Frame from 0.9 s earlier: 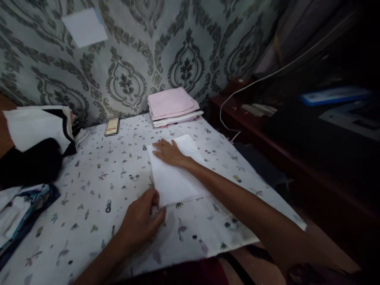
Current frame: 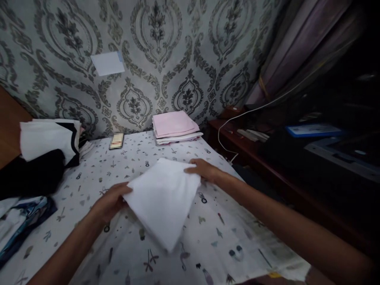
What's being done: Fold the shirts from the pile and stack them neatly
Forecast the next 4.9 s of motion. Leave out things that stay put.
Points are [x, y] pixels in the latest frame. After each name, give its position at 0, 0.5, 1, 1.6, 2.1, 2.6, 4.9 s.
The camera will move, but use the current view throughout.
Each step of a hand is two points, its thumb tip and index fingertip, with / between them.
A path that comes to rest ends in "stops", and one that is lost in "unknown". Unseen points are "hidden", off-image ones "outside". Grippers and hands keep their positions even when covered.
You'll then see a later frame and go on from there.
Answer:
folded plain white shirt: [164, 197] [157, 203] [166, 164] [176, 123] [176, 124] [176, 125] [181, 123]
left hand: [136, 190]/[138, 187] [139, 205]/[138, 199] [146, 161]/[145, 152] [161, 123]/[159, 117] [159, 121]/[156, 115] [173, 120]/[165, 116] unknown
right hand: [183, 172]/[185, 170] [170, 172]/[175, 169] [185, 144]/[182, 140] [187, 117]/[188, 116] [190, 113]/[191, 109] [173, 119]/[175, 113] [118, 213]/[107, 209]

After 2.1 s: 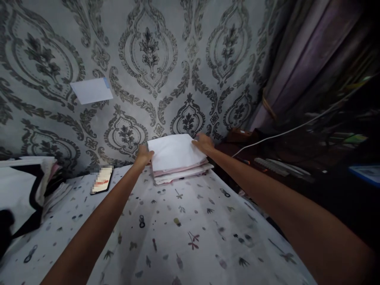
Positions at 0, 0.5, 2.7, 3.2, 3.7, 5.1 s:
white printed T-shirt with black sleeves: [18, 194] [18, 194] [18, 194] [18, 194] [18, 194] outside
left hand: [155, 152]/[150, 145] [172, 150]/[161, 144] unknown
right hand: [191, 141]/[192, 136] [172, 148]/[173, 140] outside outside outside outside

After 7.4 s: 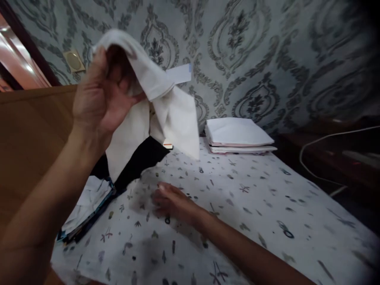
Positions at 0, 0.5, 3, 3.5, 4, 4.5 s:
white printed T-shirt with black sleeves: [145, 119] [185, 178] hidden [182, 201] [200, 219] [195, 213]
left hand: [102, 51]/[123, 42] [117, 145]/[115, 137] unknown
right hand: [159, 185]/[156, 185] [242, 199]/[238, 197] [231, 143]/[235, 140] [234, 185]/[229, 185] [261, 232]/[248, 214] [248, 156]/[246, 157]

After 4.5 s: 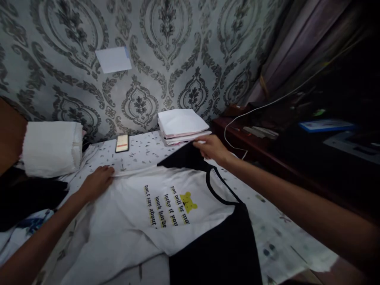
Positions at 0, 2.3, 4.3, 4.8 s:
white printed T-shirt with black sleeves: [157, 215] [152, 203] [152, 230] [152, 235]
left hand: [112, 177]/[115, 175] [106, 241]/[109, 234] outside outside
right hand: [193, 145]/[191, 146] [213, 284]/[206, 280] outside unknown

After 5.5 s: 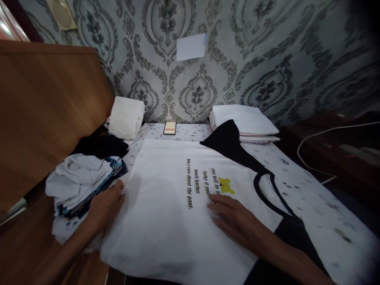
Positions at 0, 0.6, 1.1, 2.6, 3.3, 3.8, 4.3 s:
white printed T-shirt with black sleeves: [193, 198] [188, 193] [191, 190] [188, 194] [188, 199] [191, 198] [186, 189]
left hand: [123, 192]/[123, 192] [163, 153]/[163, 147] [153, 139]/[153, 140] [157, 176]/[158, 165] [168, 232]/[178, 210] [153, 184]/[158, 173] [159, 140]/[158, 138]
right hand: [216, 217]/[207, 206] [206, 157]/[202, 152] [207, 143]/[203, 141] [222, 168]/[219, 160] [247, 239]/[238, 214] [266, 173]/[257, 169] [234, 129]/[235, 120]

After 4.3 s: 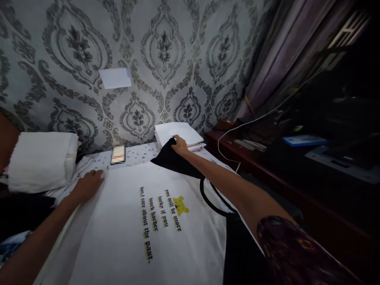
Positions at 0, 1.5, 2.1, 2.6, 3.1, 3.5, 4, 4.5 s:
white printed T-shirt with black sleeves: [145, 226] [146, 266] [148, 263] [143, 268] [148, 269] [146, 262] [144, 259] [145, 270]
left hand: [102, 176]/[102, 172] [63, 248]/[74, 238] [49, 256]/[57, 248] [73, 265]/[83, 256] unknown
right hand: [173, 145]/[173, 137] [231, 218]/[223, 213] [154, 217]/[150, 200] [78, 223]/[81, 227] [72, 267]/[64, 257] [161, 192]/[158, 184] [190, 178]/[190, 170] [219, 207]/[222, 211]

